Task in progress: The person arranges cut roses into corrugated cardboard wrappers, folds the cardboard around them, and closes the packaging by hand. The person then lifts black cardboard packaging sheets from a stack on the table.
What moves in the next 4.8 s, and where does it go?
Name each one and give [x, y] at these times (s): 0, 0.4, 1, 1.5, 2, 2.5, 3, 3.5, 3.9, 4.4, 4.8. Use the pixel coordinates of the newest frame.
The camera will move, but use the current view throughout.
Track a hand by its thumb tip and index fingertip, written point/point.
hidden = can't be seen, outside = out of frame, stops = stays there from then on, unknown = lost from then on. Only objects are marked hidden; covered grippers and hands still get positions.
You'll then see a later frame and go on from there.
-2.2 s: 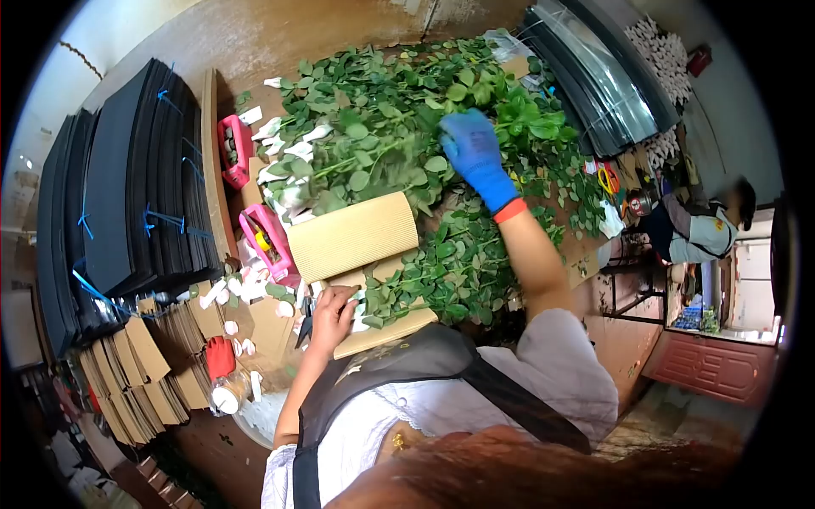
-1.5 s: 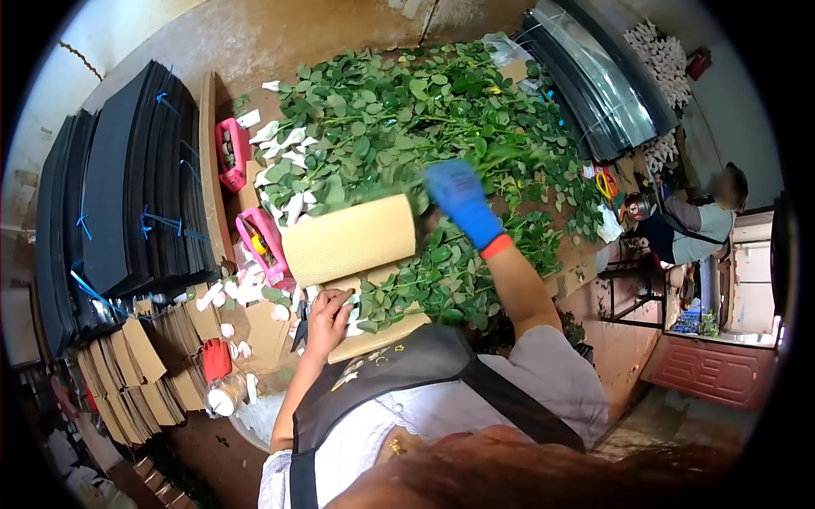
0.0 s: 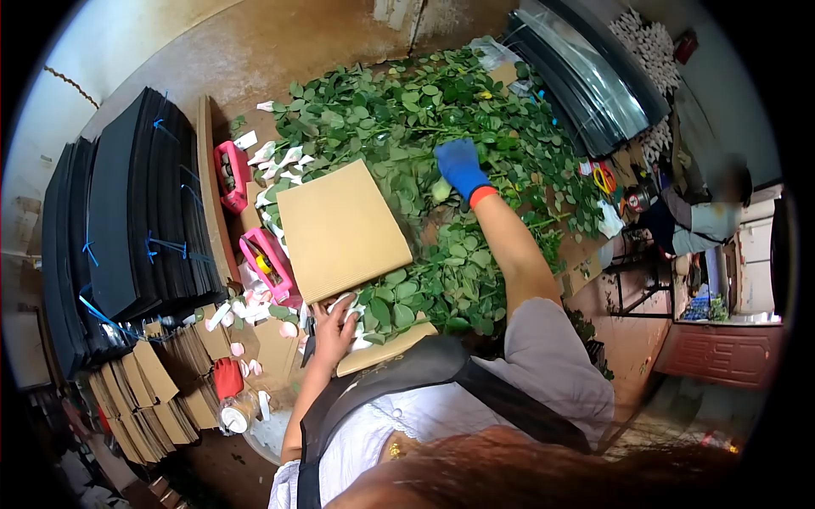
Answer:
leafy long-stemmed rose: [407, 163] [442, 155] [442, 253] [396, 310] [382, 293] [375, 294] [380, 293] stops
bunch of white rosebud sleeves: hidden hidden hidden [351, 303] [339, 300] [323, 315] [310, 322] [292, 336] [339, 337] [333, 346] [335, 347]
left hand: [355, 316]/[351, 296] [355, 315]/[350, 296] [356, 315]/[343, 293] [350, 311]/[341, 294] [336, 305]/[332, 308] [330, 310]/[324, 317] [321, 326]/[316, 334] [299, 330]/[301, 337] [347, 335]/[341, 336] [345, 348]/[335, 345] [347, 345]/[346, 350]
right hand: [444, 155]/[440, 146] [489, 149]/[482, 136] [521, 229]/[515, 217] [387, 312]/[382, 294] [368, 293]/[374, 278] [367, 296]/[374, 282] [368, 312]/[369, 286] [369, 307]/[370, 282] [374, 316]/[379, 309] [376, 334]/[380, 326] [376, 334]/[380, 327]

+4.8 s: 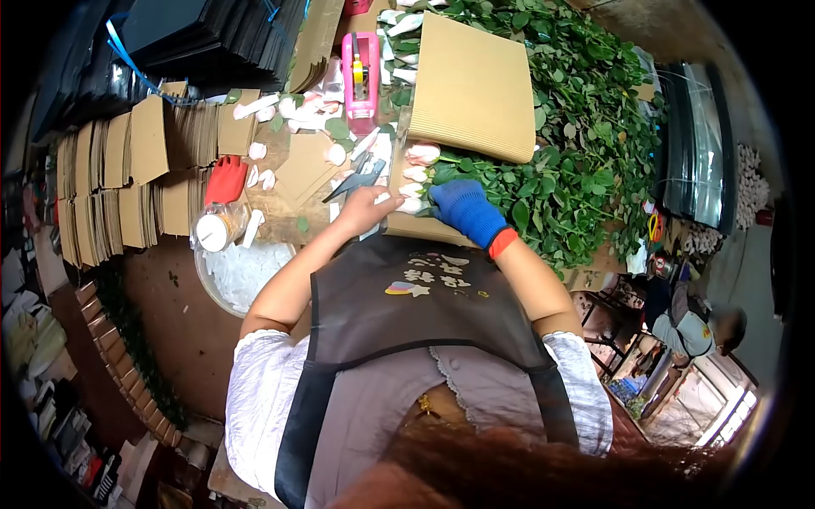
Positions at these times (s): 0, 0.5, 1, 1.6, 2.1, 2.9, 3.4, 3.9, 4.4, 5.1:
corrugated cardboard wrapper: [470, 127] [470, 127] [470, 127] [470, 127] [470, 127] [470, 127] [470, 127] [465, 122] [451, 202] [445, 180]
left hand: [400, 203]/[391, 208] [299, 261]/[287, 252] [396, 202]/[403, 152] [418, 207]/[402, 153] [417, 195]/[410, 163] [427, 172]/[411, 150] [423, 174]/[412, 157] [424, 174]/[415, 154] [396, 175]/[390, 160] [431, 204]/[458, 174]
right hand: [435, 209]/[440, 204] [431, 208]/[437, 200] [437, 208]/[442, 207] [434, 198]/[438, 192] [435, 184]/[442, 182] [437, 179]/[447, 176] [433, 157]/[441, 159] [539, 140]/[533, 125] [460, 216]/[462, 173] [434, 239]/[426, 214]

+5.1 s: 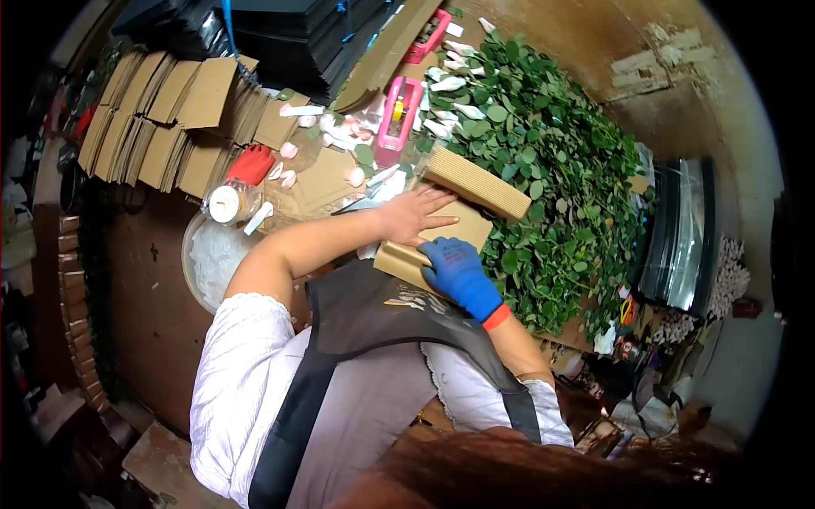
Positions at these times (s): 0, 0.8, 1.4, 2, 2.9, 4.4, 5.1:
corrugated cardboard wrapper: [444, 224] [461, 216] [454, 224] [452, 215] stops
small flat cardboard divider: hidden [376, 184] [430, 217] [428, 216] [431, 206] stops
leafy long-stemmed rose: hidden hidden hidden [539, 152] [580, 204] [491, 263] hidden
leafy long-stemmed rose: hidden hidden hidden hidden hidden [588, 120] [511, 268]
left hand: [428, 240]/[458, 219] [436, 244]/[455, 210] [424, 222]/[428, 215] [426, 230]/[428, 224] [426, 239]/[440, 217] [426, 247]/[437, 232] [425, 249]/[444, 213]
right hand: [424, 269]/[422, 245] [396, 186]/[405, 181] [445, 226]/[448, 235] [563, 167]/[568, 157] [611, 261]/[617, 245] [601, 146]/[601, 132] [537, 287]/[535, 284]

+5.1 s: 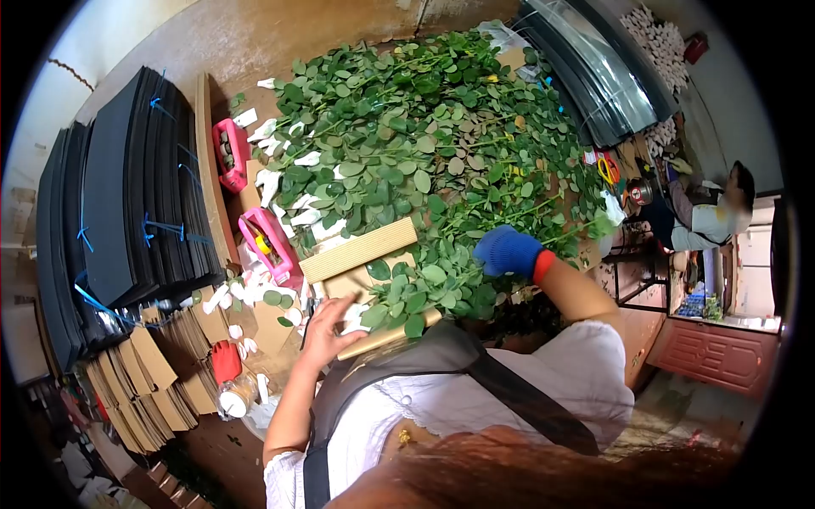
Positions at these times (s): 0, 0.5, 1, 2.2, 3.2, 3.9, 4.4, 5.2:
leafy long-stemmed rose: [452, 277] [431, 280] hidden hidden hidden hidden hidden hidden
leafy long-stemmed rose: hidden [365, 162] [418, 149] [430, 281] hidden hidden hidden hidden
leafy long-stemmed rose: hidden hidden hidden [428, 230] [452, 236] [417, 260] [419, 268] hidden
leafy long-stemmed rose: hidden hidden hidden hidden hidden hidden [366, 150] [447, 152]
left hand: [367, 336]/[354, 298] [365, 333]/[360, 305] [357, 316]/[358, 308] [354, 303]/[350, 296] [354, 302]/[347, 291] [355, 303]/[339, 283] [339, 296]/[340, 282] [353, 304]/[339, 280]
right hand: [492, 265]/[489, 263] [406, 150]/[407, 143] [457, 157]/[444, 138] [467, 210]/[464, 199] [476, 242]/[475, 222] [437, 261]/[437, 247] [409, 139]/[406, 131] [457, 142]/[457, 127]

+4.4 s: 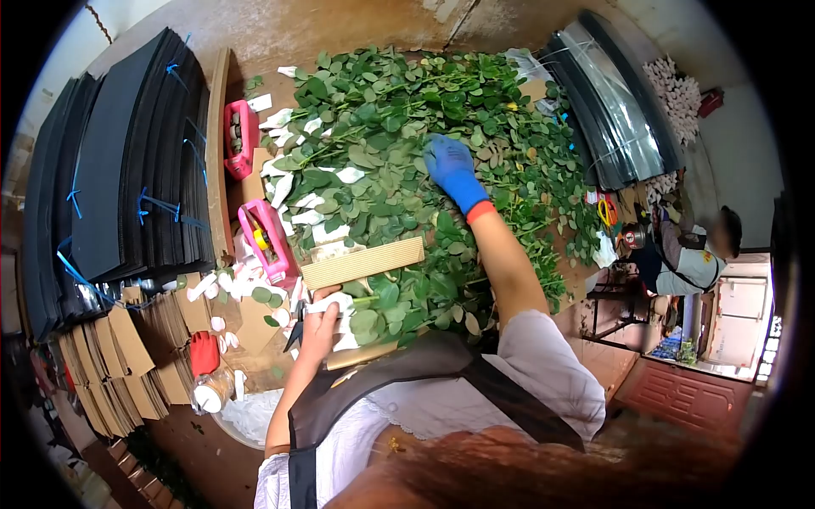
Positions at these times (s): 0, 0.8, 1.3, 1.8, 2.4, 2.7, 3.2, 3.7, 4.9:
leafy long-stemmed rose: [382, 159] [467, 177] [436, 295] [427, 287] [412, 291] [420, 278] [424, 279] [421, 280] [410, 291]
bunch of white rosebud sleeves: hidden hidden hidden [350, 286] [339, 303] [300, 300] [295, 303] [326, 317] [320, 344]
left hand: [337, 306]/[338, 290] [348, 314]/[338, 288] [349, 316]/[344, 287] [353, 311]/[334, 285] [324, 308]/[320, 313] [308, 306]/[302, 310] [285, 307]/[297, 309] [313, 313]/[314, 322] [334, 345]/[323, 349]
right hand: [427, 155]/[425, 147] [479, 168]/[481, 154] [467, 285]/[456, 269] [373, 292]/[374, 271] [372, 284]/[376, 270] [372, 288]/[376, 272] [372, 288]/[377, 271] [366, 302]/[376, 271] [365, 342]/[367, 329]

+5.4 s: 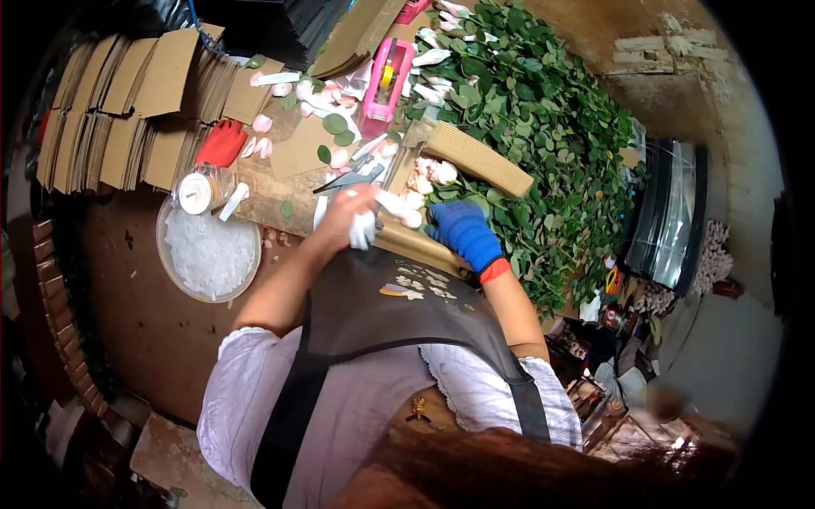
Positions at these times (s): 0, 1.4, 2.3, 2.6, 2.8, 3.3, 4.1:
left hand: [373, 191]/[374, 201] [420, 187]/[418, 178] [429, 198]/[420, 189] [428, 196]/[420, 190] [428, 196]/[420, 191] [340, 213]/[335, 210] [412, 225]/[409, 166]
right hand: [428, 228]/[437, 223] [441, 196]/[443, 185] [438, 194]/[442, 188] [437, 196]/[441, 190] [435, 196]/[440, 190] [435, 197]/[442, 189] [430, 224]/[435, 220]

